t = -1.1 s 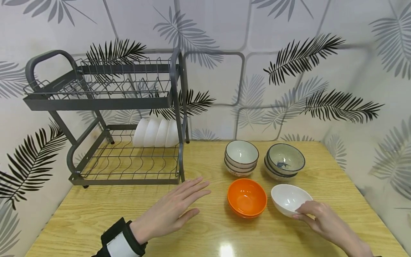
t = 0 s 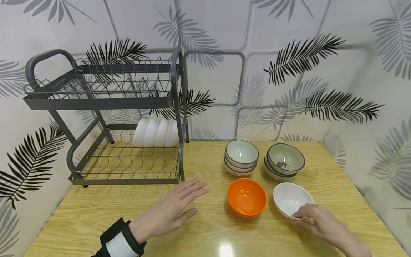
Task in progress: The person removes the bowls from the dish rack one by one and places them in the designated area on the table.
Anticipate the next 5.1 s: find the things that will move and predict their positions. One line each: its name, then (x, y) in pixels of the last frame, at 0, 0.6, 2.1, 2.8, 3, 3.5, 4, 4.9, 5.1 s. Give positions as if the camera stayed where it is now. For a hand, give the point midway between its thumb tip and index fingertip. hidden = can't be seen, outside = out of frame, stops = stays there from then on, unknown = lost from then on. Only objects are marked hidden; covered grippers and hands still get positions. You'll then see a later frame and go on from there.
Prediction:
left hand: (205, 195) (202, 192) (167, 157) (150, 144) (148, 141) (146, 136) (147, 133) stops
right hand: (286, 214) (280, 210) (284, 197) unknown

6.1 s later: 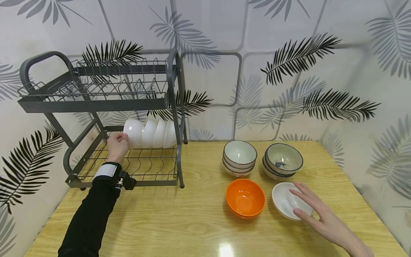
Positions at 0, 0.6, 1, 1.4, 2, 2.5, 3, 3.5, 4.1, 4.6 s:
white bowl: (134, 133) (124, 136) (125, 138) (129, 140) (141, 144) (160, 146) (181, 152) (196, 160) (215, 173) (226, 185)
left hand: (133, 134) (124, 136) (124, 137) (128, 140) (139, 145) (157, 151) (176, 159) (191, 170) (211, 184) (220, 194)
right hand: (286, 196) (286, 195) (286, 195) (287, 195) (289, 194) (290, 192) (292, 189) (291, 186) (276, 185) (263, 189)

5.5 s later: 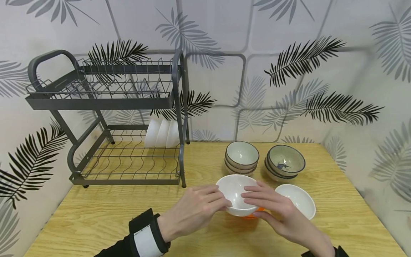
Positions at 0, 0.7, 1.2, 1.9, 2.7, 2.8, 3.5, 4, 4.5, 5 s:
white bowl: (238, 194) (254, 191) (276, 189) (291, 194) (292, 203) stops
left hand: (227, 201) (232, 201) (224, 196) (219, 195) unknown
right hand: (247, 202) (260, 205) (278, 204) (290, 208) (286, 216) (286, 216) (285, 207) stops

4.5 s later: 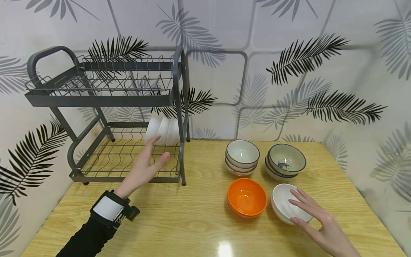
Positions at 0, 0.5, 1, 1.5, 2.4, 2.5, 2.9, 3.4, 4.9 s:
white bowl: (152, 131) (152, 131) (152, 131) (152, 131) (154, 131) (154, 131) (152, 131) (149, 132) (161, 145)
left hand: (168, 144) (162, 136) (158, 132) (156, 129) (157, 127) (157, 128) (152, 130) (148, 131) (159, 149)
right hand: (285, 205) (284, 205) (285, 206) (284, 206) (284, 206) (284, 206) (284, 206) (284, 206) (261, 182)

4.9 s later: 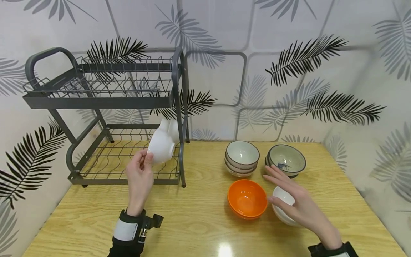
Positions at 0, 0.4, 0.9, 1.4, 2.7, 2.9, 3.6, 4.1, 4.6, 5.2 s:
white bowl: (161, 146) (187, 157) (210, 171) (220, 179) (296, 190) (295, 192) (291, 198) stops
left hand: (158, 150) (183, 161) (209, 177) (218, 190) (210, 176) stops
right hand: (262, 184) (247, 177) (229, 177) (224, 189) (292, 197) (287, 198) (279, 206) (280, 208) (274, 196) (273, 168)

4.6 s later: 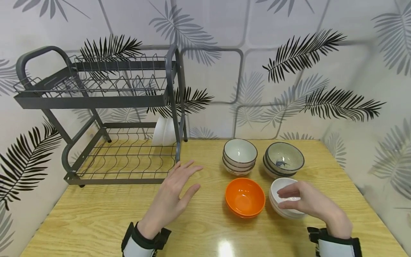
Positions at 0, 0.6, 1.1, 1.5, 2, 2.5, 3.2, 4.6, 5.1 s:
left hand: (203, 173) (185, 160) (170, 152) (164, 146) (160, 138) (160, 132) (164, 125) (161, 130) (153, 131)
right hand: (272, 195) (270, 166) (271, 160) stops

